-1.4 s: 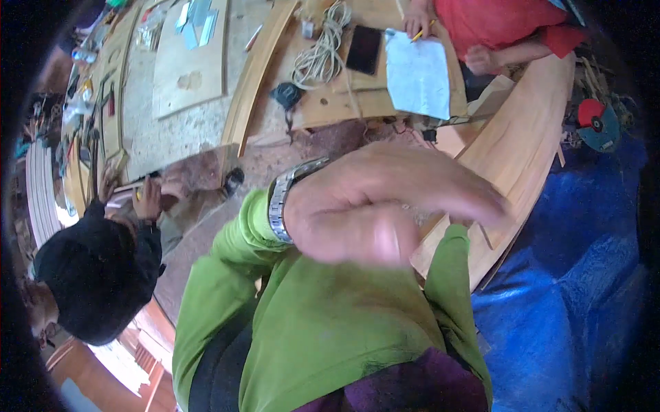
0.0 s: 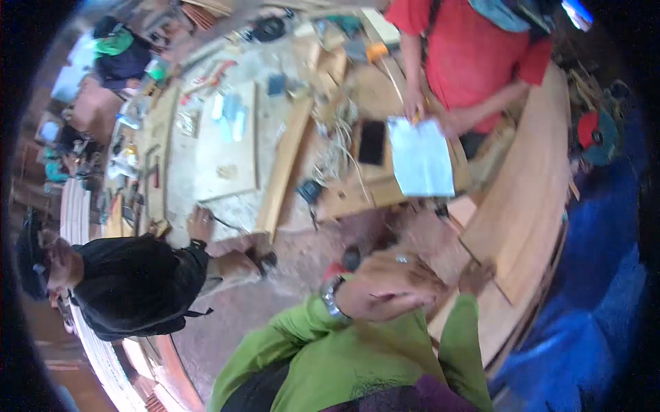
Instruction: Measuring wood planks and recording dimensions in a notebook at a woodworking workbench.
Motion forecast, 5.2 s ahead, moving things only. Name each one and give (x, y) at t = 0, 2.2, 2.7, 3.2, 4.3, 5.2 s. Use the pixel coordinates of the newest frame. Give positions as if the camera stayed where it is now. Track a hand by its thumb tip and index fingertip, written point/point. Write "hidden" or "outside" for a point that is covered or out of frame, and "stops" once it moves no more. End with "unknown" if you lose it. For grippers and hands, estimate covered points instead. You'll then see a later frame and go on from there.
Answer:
left hand: (433, 302)/(442, 295) (432, 287)/(440, 285) (404, 216)/(413, 222) (426, 284)/(437, 284) (499, 237)/(496, 236) (474, 275)/(482, 282)
right hand: (479, 262)/(491, 257) (576, 389)/(570, 381) (547, 405)/(539, 403) (550, 402)/(541, 404) (447, 293)/(447, 287) (460, 328)/(473, 328)

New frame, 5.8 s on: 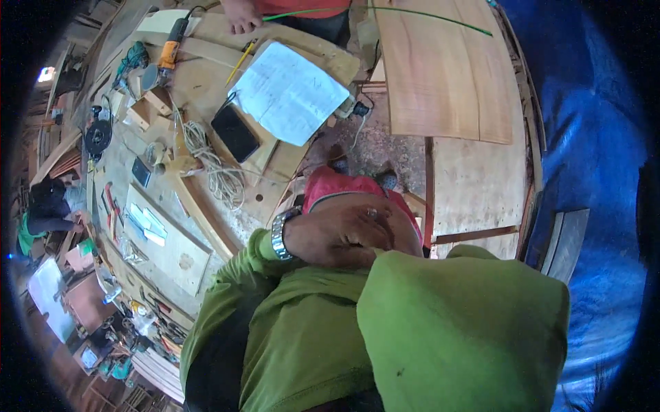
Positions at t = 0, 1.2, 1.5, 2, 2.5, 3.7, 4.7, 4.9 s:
left hand: (373, 262)/(384, 258) (361, 180)/(350, 177) (353, 169)/(350, 164) (349, 146)/(344, 137) (320, 117)/(308, 95) (297, 83)/(289, 68) stops
right hand: (418, 304)/(431, 301) (404, 188)/(398, 181) (408, 166)/(406, 158) (436, 101)/(438, 86) (435, 104)/(440, 86) (429, 99)/(439, 86) (429, 98)/(438, 93) (428, 101)/(437, 94)

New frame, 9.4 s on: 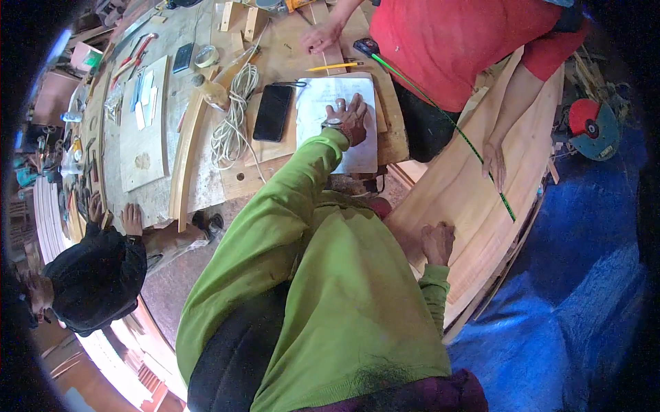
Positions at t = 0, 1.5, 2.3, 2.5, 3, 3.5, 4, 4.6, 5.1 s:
white paper sheet with handwritten notes: (336, 124) (337, 124) (337, 125) (337, 125) (337, 125) (329, 140) stops
left hand: (359, 126)/(364, 103) (360, 128)/(359, 105) (360, 127)/(360, 105) (360, 127)/(361, 105) (358, 133)/(360, 110) (339, 170)/(343, 149) (340, 161)/(345, 137) stops

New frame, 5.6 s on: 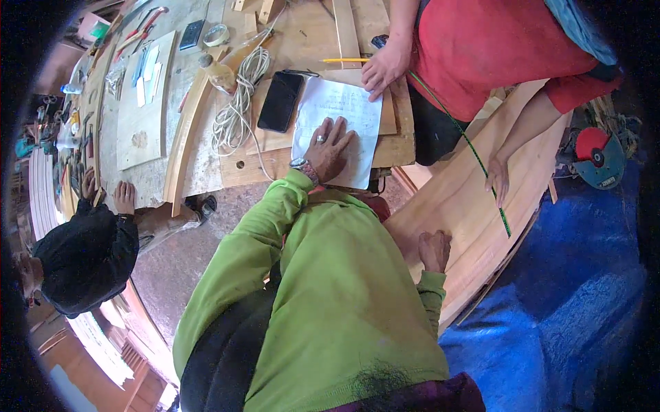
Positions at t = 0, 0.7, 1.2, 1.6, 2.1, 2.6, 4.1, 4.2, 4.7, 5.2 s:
left hand: (342, 158)/(354, 132) (343, 149)/(351, 125) (349, 128)/(351, 107) (349, 126)/(355, 104) (349, 129)/(353, 105) (348, 122)/(342, 107) (349, 129)/(349, 108) (348, 133)/(349, 109) (348, 135)/(349, 106) (348, 137)/(343, 104)

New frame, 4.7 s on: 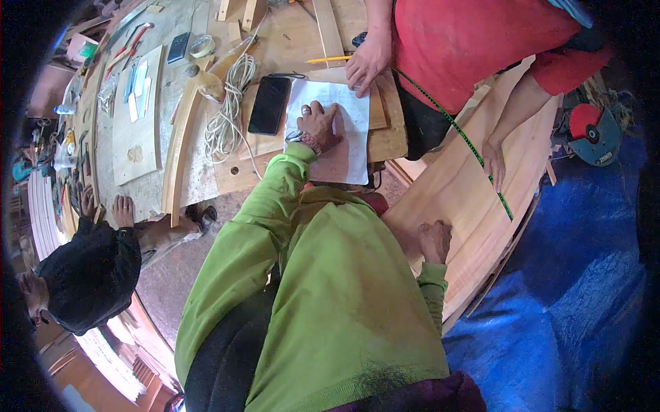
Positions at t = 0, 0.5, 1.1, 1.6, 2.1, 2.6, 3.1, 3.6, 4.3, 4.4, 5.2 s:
left hand: (338, 132)/(337, 104) (339, 135)/(332, 103) (332, 146)/(330, 119) (319, 160)/(318, 132) (323, 160)/(323, 133) (327, 160)/(322, 132) (324, 159)/(321, 133) (323, 159)/(321, 133) (322, 159)/(321, 133) (323, 162)/(323, 135) (317, 159)/(320, 131)
right hand: (427, 224)/(438, 227) (428, 225)/(439, 226) (428, 225)/(437, 227) (427, 224)/(436, 226) (428, 224)/(433, 225) (425, 224)/(434, 225) (450, 249)/(462, 248) (454, 248)/(461, 249) (454, 257)/(464, 265) stops

